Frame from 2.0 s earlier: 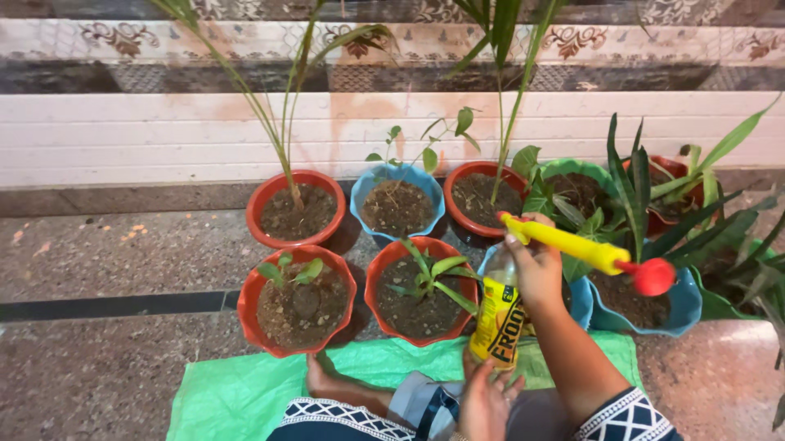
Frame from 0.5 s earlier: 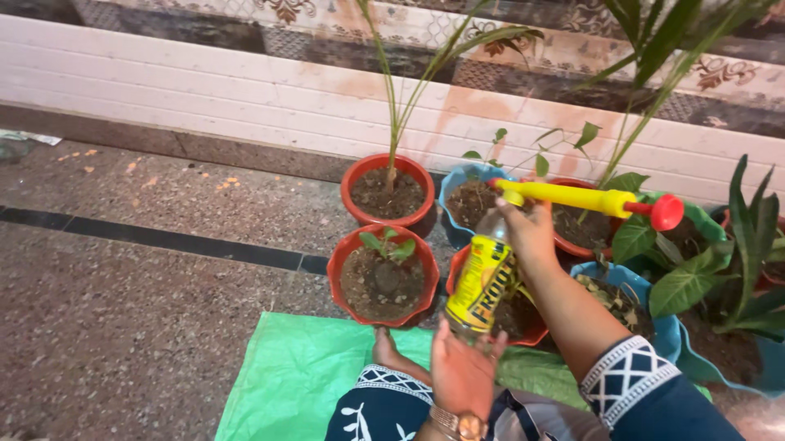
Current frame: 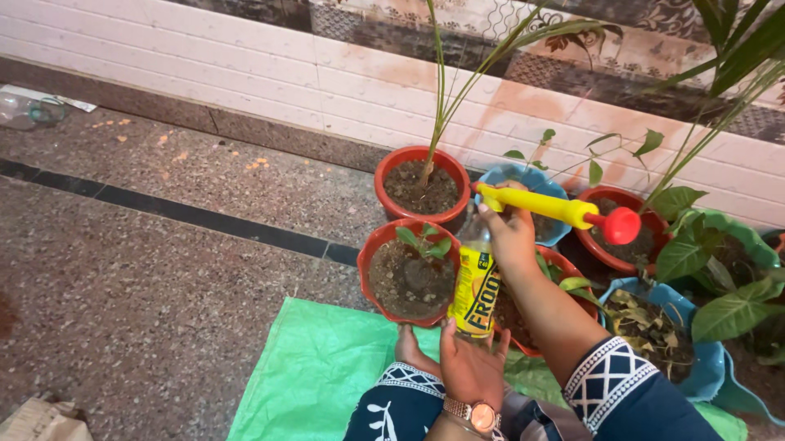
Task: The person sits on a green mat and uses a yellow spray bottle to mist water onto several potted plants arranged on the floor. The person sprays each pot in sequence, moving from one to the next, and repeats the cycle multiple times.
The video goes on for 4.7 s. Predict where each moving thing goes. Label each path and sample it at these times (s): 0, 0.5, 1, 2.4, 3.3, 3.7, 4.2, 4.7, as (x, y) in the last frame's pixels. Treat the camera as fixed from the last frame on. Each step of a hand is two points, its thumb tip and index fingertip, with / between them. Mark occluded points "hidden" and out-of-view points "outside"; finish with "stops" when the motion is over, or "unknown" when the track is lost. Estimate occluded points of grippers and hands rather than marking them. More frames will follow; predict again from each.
yellow Frooti spray bottle with pump: (480, 263) (483, 269) (503, 326) (596, 407) (598, 418) (629, 424) outside outside
left hand: (450, 322)/(464, 306) (452, 325)/(471, 311) (479, 373)/(495, 365) outside/(580, 414) outside/(594, 432) outside/(600, 412) outside/(638, 434) outside/(638, 435)
right hand: (483, 206)/(497, 187) (481, 213)/(496, 193) (489, 271)/(497, 245) (607, 350)/(623, 327) (607, 364)/(626, 348) (654, 378)/(680, 366) (752, 404)/outside (753, 406)/(784, 400)

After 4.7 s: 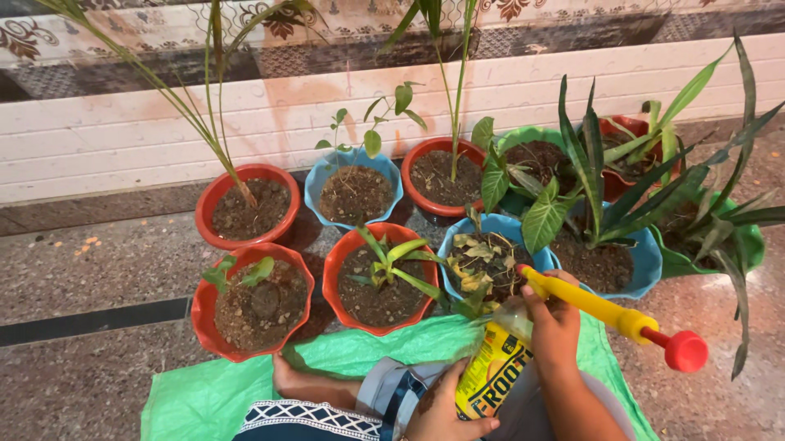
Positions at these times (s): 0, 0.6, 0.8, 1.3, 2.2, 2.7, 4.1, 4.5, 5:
yellow Frooti spray bottle with pump: (507, 344) (627, 304) (643, 302) (642, 304) (726, 309) (705, 318) (660, 262) (651, 262) (613, 261)
left hand: (493, 425)/(466, 355) (617, 387)/(584, 319) (639, 382)/(597, 316) (635, 380)/(601, 321) (701, 370)/(677, 327) (661, 352)/(651, 328) (624, 317)/(607, 291) (620, 315)/(612, 294) (601, 318)/(592, 303)
right hand: (526, 291)/(546, 275) (661, 245)/(696, 226) (672, 243)/(703, 225) (674, 249)/(705, 235) (781, 259)/outside (758, 267)/outside (704, 213)/(740, 200) (691, 211)/(727, 194) (619, 210)/(652, 182)

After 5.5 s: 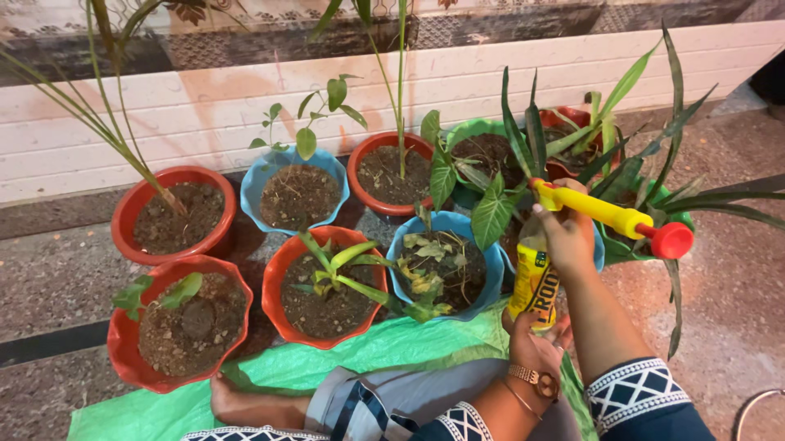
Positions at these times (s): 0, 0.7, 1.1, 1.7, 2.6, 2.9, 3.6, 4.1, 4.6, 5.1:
yellow Frooti spray bottle with pump: (536, 261) (554, 282) (569, 292) (567, 292) (525, 290) (522, 290) (470, 325) (464, 325) (448, 334) (395, 356)
left hand: (533, 313)/(544, 308) (542, 340)/(561, 328) (550, 358)/(565, 344) (546, 362)/(566, 346) (508, 378)/(513, 338) (502, 376)/(511, 339) (427, 435)/(438, 381) (425, 424)/(439, 380) (412, 422)/(436, 384) (394, 425)/(404, 389)
right hand: (535, 208)/(555, 186) (551, 222)/(571, 199) (574, 231)/(597, 208) (575, 231)/(596, 210) (517, 225)/(530, 202) (515, 226)/(529, 202) (472, 260)/(487, 237) (465, 260)/(478, 238) (438, 269)/(449, 244) (371, 300)/(376, 273)

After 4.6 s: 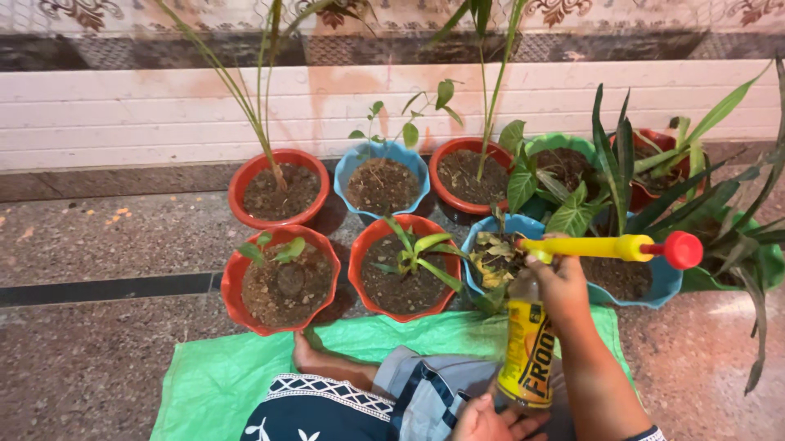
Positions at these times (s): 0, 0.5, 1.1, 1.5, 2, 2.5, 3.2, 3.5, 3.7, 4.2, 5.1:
yellow Frooti spray bottle with pump: (530, 321) (473, 336) (465, 346) (425, 376) (364, 322) (309, 328) (314, 320) (318, 320) (328, 321) (335, 302) (324, 247)
left hand: (485, 397)/(507, 369) (461, 401)/(471, 372) (467, 392)/(451, 363) (421, 356)/(387, 325) (413, 356)/(371, 330) (383, 351)/(346, 336) (392, 353)/(368, 336) (384, 349)/(363, 339) (331, 332)/(318, 326) (364, 324)/(355, 315) (349, 287)/(336, 276)
right hand: (529, 259)/(542, 237) (462, 278)/(468, 256) (456, 290)/(464, 268) (398, 306)/(401, 280) (346, 287)/(342, 262) (292, 299)/(285, 276) (297, 294)/(299, 270) (304, 287)/(302, 264) (304, 268)/(304, 244) (303, 255)/(308, 226) (313, 198)/(323, 173)

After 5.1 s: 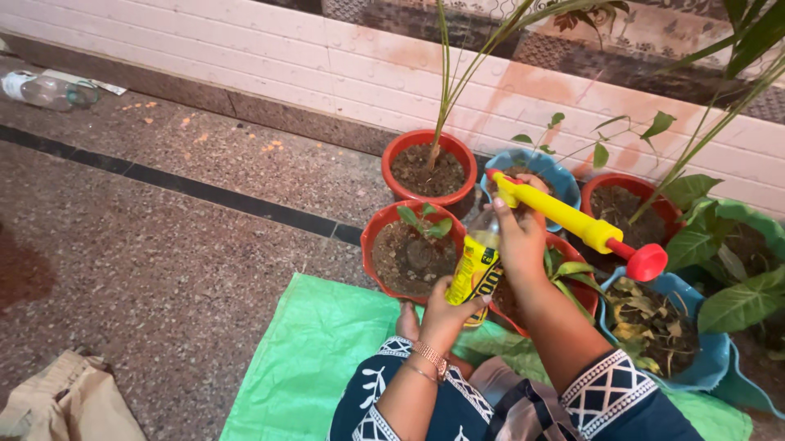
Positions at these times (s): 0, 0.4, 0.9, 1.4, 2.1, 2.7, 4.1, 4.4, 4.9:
yellow Frooti spray bottle with pump: (481, 251) (478, 268) (485, 270) (571, 273) (560, 275) (646, 325) (709, 390) (744, 403) (731, 391)
left hand: (488, 299)/(471, 281) (490, 310)/(477, 294) (496, 316)/(483, 294) (579, 338)/(552, 298) (573, 338)/(550, 302) (617, 401)/(589, 329) outside/(637, 383) outside/(657, 386) outside/(650, 381)
right hand: (496, 202)/(515, 180) (481, 216)/(497, 195) (490, 220)/(508, 197) (589, 218)/(621, 192) (572, 224)/(592, 201) (688, 277)/(730, 258) (778, 360)/outside outside outside

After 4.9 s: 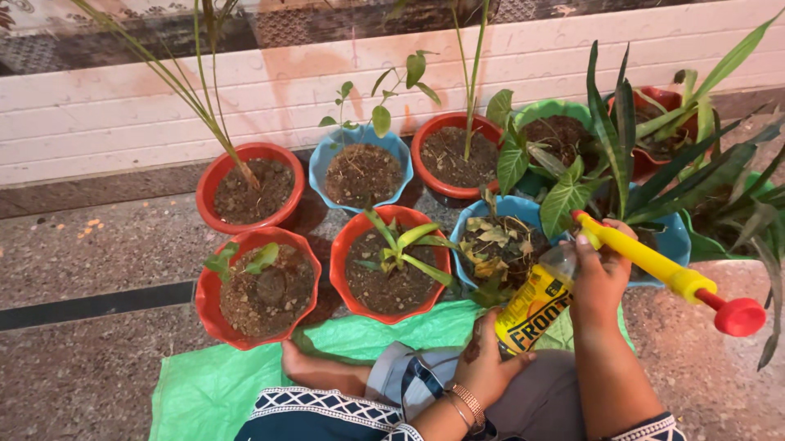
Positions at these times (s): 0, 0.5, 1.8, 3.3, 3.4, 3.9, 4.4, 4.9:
yellow Frooti spray bottle with pump: (547, 289) (548, 294) (599, 298) (520, 321) (514, 326) (516, 322) (445, 373) (411, 404)
left hand: (532, 357)/(495, 307) (533, 358)/(497, 308) (550, 380)/(513, 311) (491, 386)/(456, 349) (494, 393)/(460, 360) (498, 392)/(460, 354) (462, 385)/(418, 316) (415, 352)/(396, 314)
right hand: (581, 240)/(604, 223) (585, 243)/(612, 229) (657, 263)/(692, 257) (558, 278)/(582, 266) (547, 273)/(568, 259) (549, 271)/(565, 259) (453, 328)/(451, 305) (416, 375)/(420, 319)

